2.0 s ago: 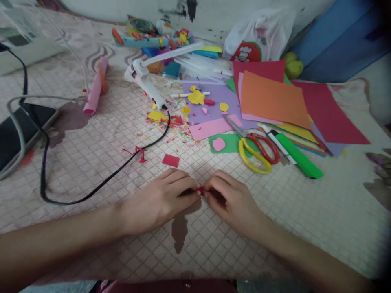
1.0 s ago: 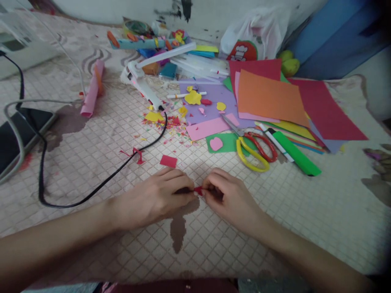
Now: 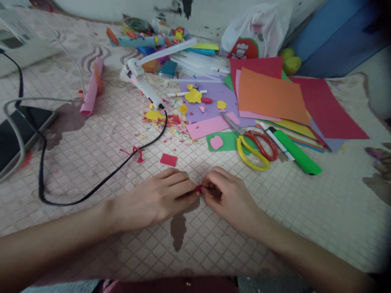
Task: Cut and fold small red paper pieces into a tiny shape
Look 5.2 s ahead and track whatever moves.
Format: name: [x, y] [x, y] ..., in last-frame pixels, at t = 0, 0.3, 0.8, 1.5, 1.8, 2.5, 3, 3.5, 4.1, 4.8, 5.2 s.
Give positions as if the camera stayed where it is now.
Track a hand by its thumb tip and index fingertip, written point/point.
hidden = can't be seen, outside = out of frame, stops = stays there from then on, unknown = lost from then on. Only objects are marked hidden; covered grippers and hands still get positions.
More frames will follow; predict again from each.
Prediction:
left hand: [190, 202]/[199, 200] [189, 203]/[199, 199] [190, 206]/[196, 205] [188, 207]/[194, 203] [187, 200]/[200, 200] [190, 189]/[195, 193] [195, 189]/[200, 193] [200, 192]/[202, 196] [200, 195]/[200, 196] stops
right hand: [208, 189]/[207, 193] [208, 189]/[207, 193] [211, 187]/[208, 189] [208, 186]/[205, 185] [206, 187]/[204, 186] [208, 189]/[203, 194] [211, 190]/[206, 192] stops

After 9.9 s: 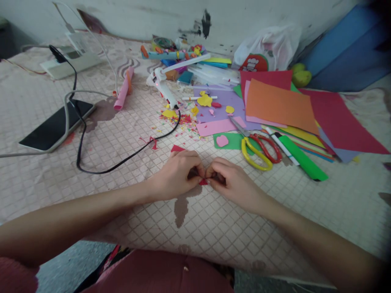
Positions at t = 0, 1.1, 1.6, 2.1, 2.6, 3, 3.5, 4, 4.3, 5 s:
right hand: [211, 179]/[210, 182] [212, 180]/[209, 184] [211, 180]/[209, 183] [211, 180]/[209, 183] [211, 181]/[208, 181] [211, 181]/[206, 187] [213, 192]/[202, 188] [220, 198]/[208, 195] [219, 202]/[208, 200] [216, 201]/[209, 202]

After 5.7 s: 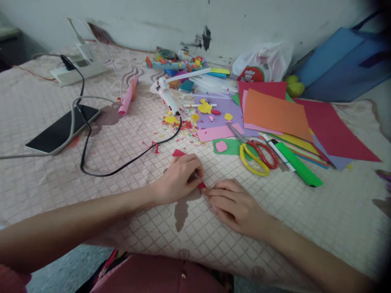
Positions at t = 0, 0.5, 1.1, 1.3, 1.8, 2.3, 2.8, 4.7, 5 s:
small folded red paper piece: [202, 186] [204, 187] [204, 188] [203, 187] [202, 187] [202, 187] [202, 187] hidden [199, 162]
left hand: [199, 179]/[201, 179] [196, 196]/[204, 192] [192, 198]/[205, 193] [192, 199]/[205, 193] [192, 199]/[205, 194] [192, 206]/[204, 200] [193, 208]/[199, 205] [196, 159]/[192, 165] [198, 163]/[190, 170]
right hand: [216, 206]/[209, 206] [218, 197]/[209, 195] [210, 185]/[210, 188] [210, 185]/[210, 188] [208, 185]/[207, 187] [208, 185]/[207, 186] [208, 180]/[205, 183] [210, 143]/[198, 139] [201, 155]/[200, 163]

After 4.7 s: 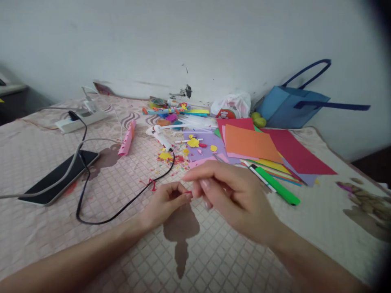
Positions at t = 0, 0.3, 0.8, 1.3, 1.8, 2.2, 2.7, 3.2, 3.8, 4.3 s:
small folded red paper piece: hidden [194, 196] [191, 201] [191, 200] [188, 200] [186, 201] [186, 202] [186, 203] [187, 201] [186, 199]
left hand: [191, 194]/[188, 199] [194, 198]/[187, 204] [191, 200]/[189, 206] [191, 196]/[188, 207] [189, 190]/[190, 196] [190, 198]/[188, 196] [189, 200]/[188, 194] [189, 202]/[189, 194] stops
right hand: [201, 184]/[191, 182] [195, 189]/[195, 196] [190, 194]/[194, 201] [193, 194]/[194, 202] [197, 200]/[190, 204] [195, 205]/[187, 206] [193, 206]/[188, 208] [192, 201]/[190, 205] stops

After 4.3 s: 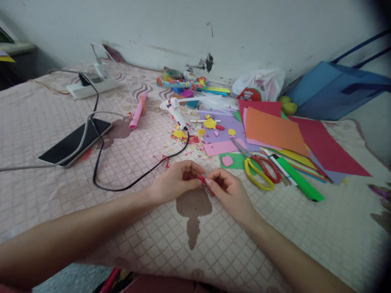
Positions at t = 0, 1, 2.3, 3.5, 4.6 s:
left hand: [206, 184]/[205, 176] [205, 183]/[205, 184] [201, 182]/[206, 180] stops

